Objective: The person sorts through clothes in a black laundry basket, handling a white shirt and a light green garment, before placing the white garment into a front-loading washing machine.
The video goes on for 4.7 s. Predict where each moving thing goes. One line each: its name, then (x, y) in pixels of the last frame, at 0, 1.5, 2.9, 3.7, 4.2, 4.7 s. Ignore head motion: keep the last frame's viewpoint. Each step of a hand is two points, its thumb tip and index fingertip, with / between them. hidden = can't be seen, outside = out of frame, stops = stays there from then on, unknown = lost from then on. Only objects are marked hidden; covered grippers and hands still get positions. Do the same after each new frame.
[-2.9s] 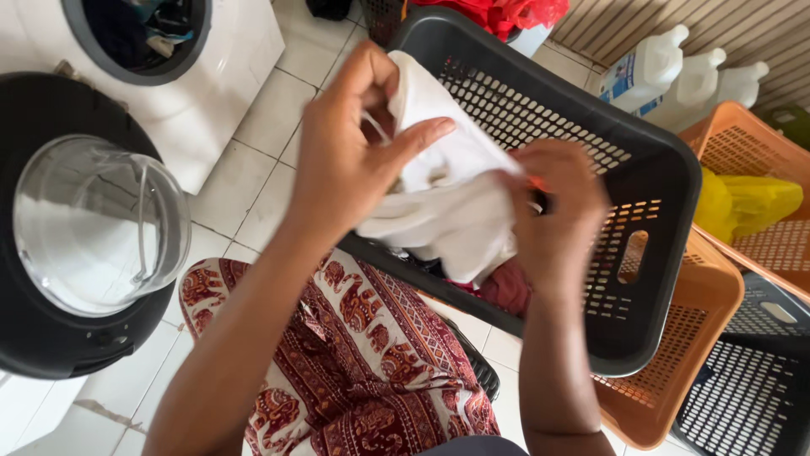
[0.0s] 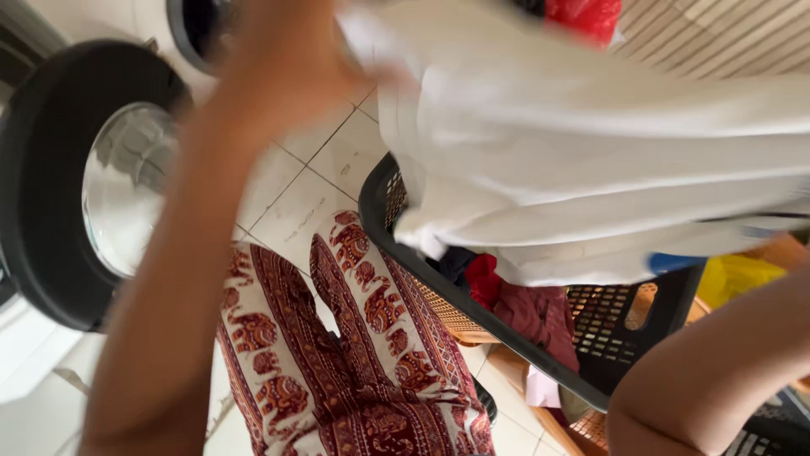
white printed T-shirt: (557, 152) (512, 147) (405, 181) (459, 164) (468, 99) (577, 61)
left hand: (411, 111)/outside (466, 73)/(479, 73) (341, 115)/(351, 110) (448, 100)/(468, 20) (407, 20)/outside (441, 23)/outside
right hand: (717, 168)/(743, 155) (563, 188)/(635, 95) (562, 138)/(550, 90) (559, 79)/(544, 64) (708, 38)/(713, 4) (744, 54)/(714, 24)

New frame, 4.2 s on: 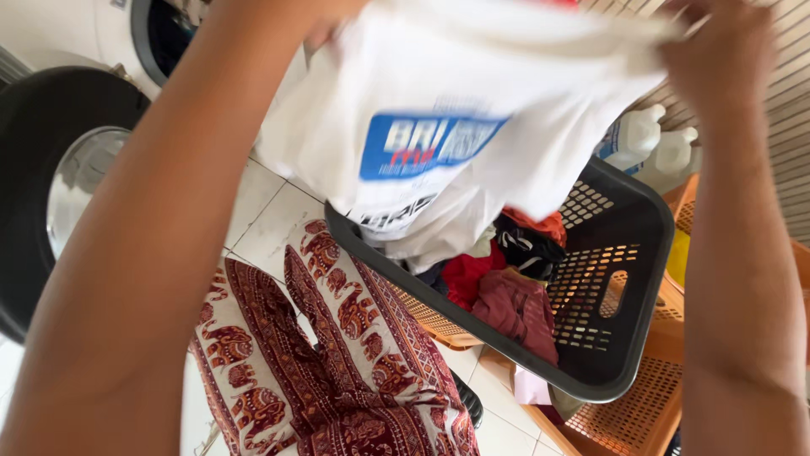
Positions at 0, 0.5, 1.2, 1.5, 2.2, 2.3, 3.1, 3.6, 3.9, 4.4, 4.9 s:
white printed T-shirt: (449, 120) (544, 84) (483, 104) (540, 93) (578, 159) (559, 176) (407, 129) (447, 85) (352, 112) (248, 69) (221, 105)
left hand: (388, 51)/(398, 31) (418, 53)/(458, 12) (529, 12)/(520, 9) unknown
right hand: (666, 57)/(666, 26) (698, 69)/(669, 44) (514, 85)/outside (580, 62)/outside (639, 159)/(645, 79) (659, 173)/(650, 93) (423, 243)/(405, 128) (405, 141)/(415, 71) (330, 115)/(315, 70) (210, 43)/(209, 12) (197, 98)/(186, 62)

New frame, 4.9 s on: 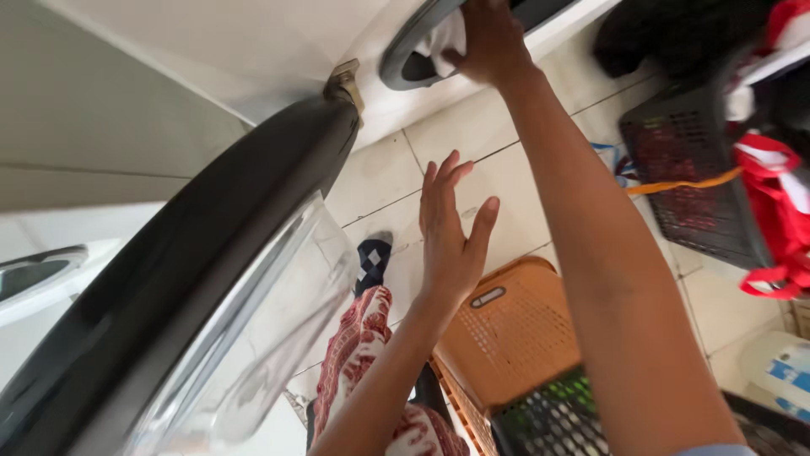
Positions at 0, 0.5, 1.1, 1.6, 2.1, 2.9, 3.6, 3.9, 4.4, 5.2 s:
white printed T-shirt: (440, 44) (480, 28) stops
left hand: (495, 200)/(468, 164) (639, 359)/(604, 267) (677, 448)/(713, 403) (651, 430)/(676, 386) (661, 444)/(685, 403) outside/(712, 446) outside outside outside outside
right hand: (444, 52)/outside (687, 260)/(695, 200) outside outside/(625, 452) (609, 410)/(615, 405) outside outside outside outside outside

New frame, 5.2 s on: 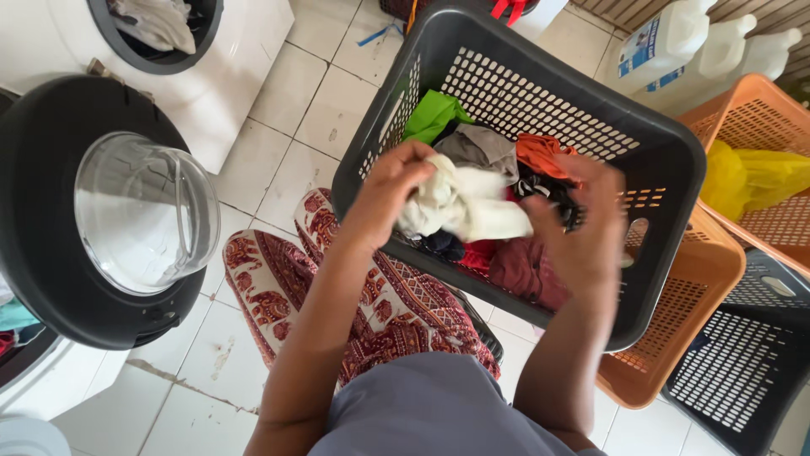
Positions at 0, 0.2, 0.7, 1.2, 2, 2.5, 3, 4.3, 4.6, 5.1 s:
pale green garment: (456, 203) (436, 209) (501, 199) (487, 211) (495, 201) (479, 183) (530, 189) (555, 171) (571, 169) (555, 152)
left hand: (434, 172)/(438, 170) (450, 188)/(447, 182) (435, 188)/(431, 165) (449, 200)/(455, 186) (445, 209)/(464, 179) (437, 208)/(447, 165) (412, 188)/(428, 156) (480, 180)/(487, 148) (491, 175)/(508, 161) (450, 141)/(481, 128)
right hand: (529, 203)/(557, 166) (462, 210)/(469, 179) (571, 192)/(559, 184) (474, 217)/(495, 191) (497, 180)/(504, 175) (463, 198)/(476, 185) (485, 183)/(475, 200) (517, 192)/(523, 171) (549, 174)/(564, 158) (527, 163)/(545, 146)

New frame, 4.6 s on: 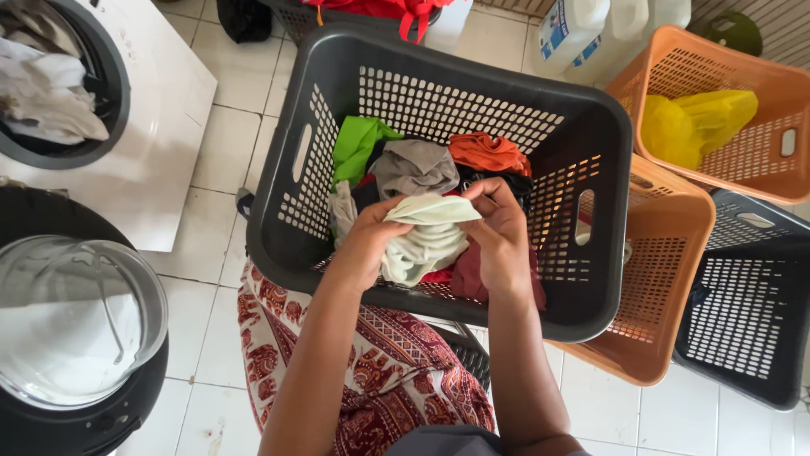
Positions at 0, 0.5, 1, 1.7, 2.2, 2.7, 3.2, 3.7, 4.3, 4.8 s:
pale green garment: (427, 234) (398, 231) (396, 221) (384, 231) (389, 217) (380, 207) (385, 223) (396, 239) (388, 234) (444, 207)
left hand: (411, 225)/(427, 206) (353, 208)/(382, 188) (388, 205)/(387, 176) (345, 213)/(349, 193) (377, 210)/(355, 170) (368, 201)/(343, 162) (343, 200)/(327, 184) (402, 201)/(400, 202) (406, 208)/(394, 178) (401, 223)/(384, 184)
right hand: (459, 215)/(467, 197) (432, 211)/(444, 192) (418, 217)/(421, 211) (463, 216)/(461, 212) (428, 234)/(431, 214) (422, 236)/(423, 217) (488, 201)/(487, 180) (414, 237)/(415, 216) (414, 228)/(418, 231) (546, 202)/(528, 191)

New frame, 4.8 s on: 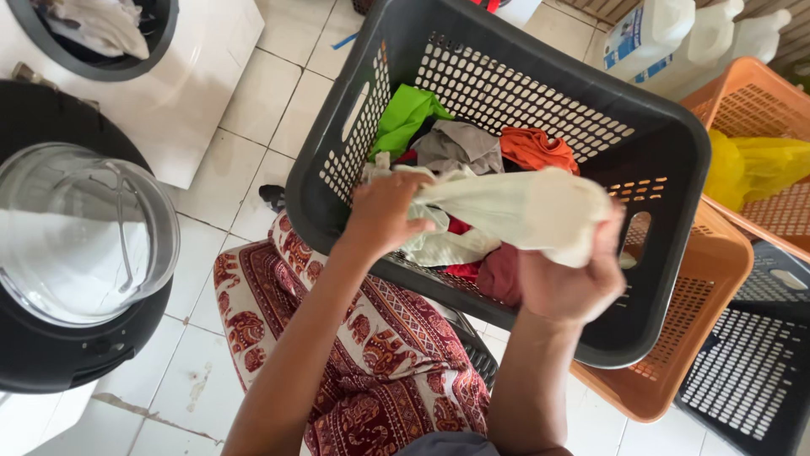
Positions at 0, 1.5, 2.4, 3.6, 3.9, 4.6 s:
pale green garment: (494, 213) (416, 212) (427, 213) (398, 193) (357, 184) (427, 201)
left hand: (437, 220)/(430, 178) (408, 164)/(421, 157) (403, 183)/(391, 172) (317, 134)/(347, 133) (238, 127)/(279, 125) (406, 234)/(369, 141)
right hand: (613, 229)/(596, 214) (454, 222)/(469, 205) (511, 189)/(496, 206) (445, 218)/(456, 216) (497, 204)/(508, 199) (497, 202)/(481, 213)

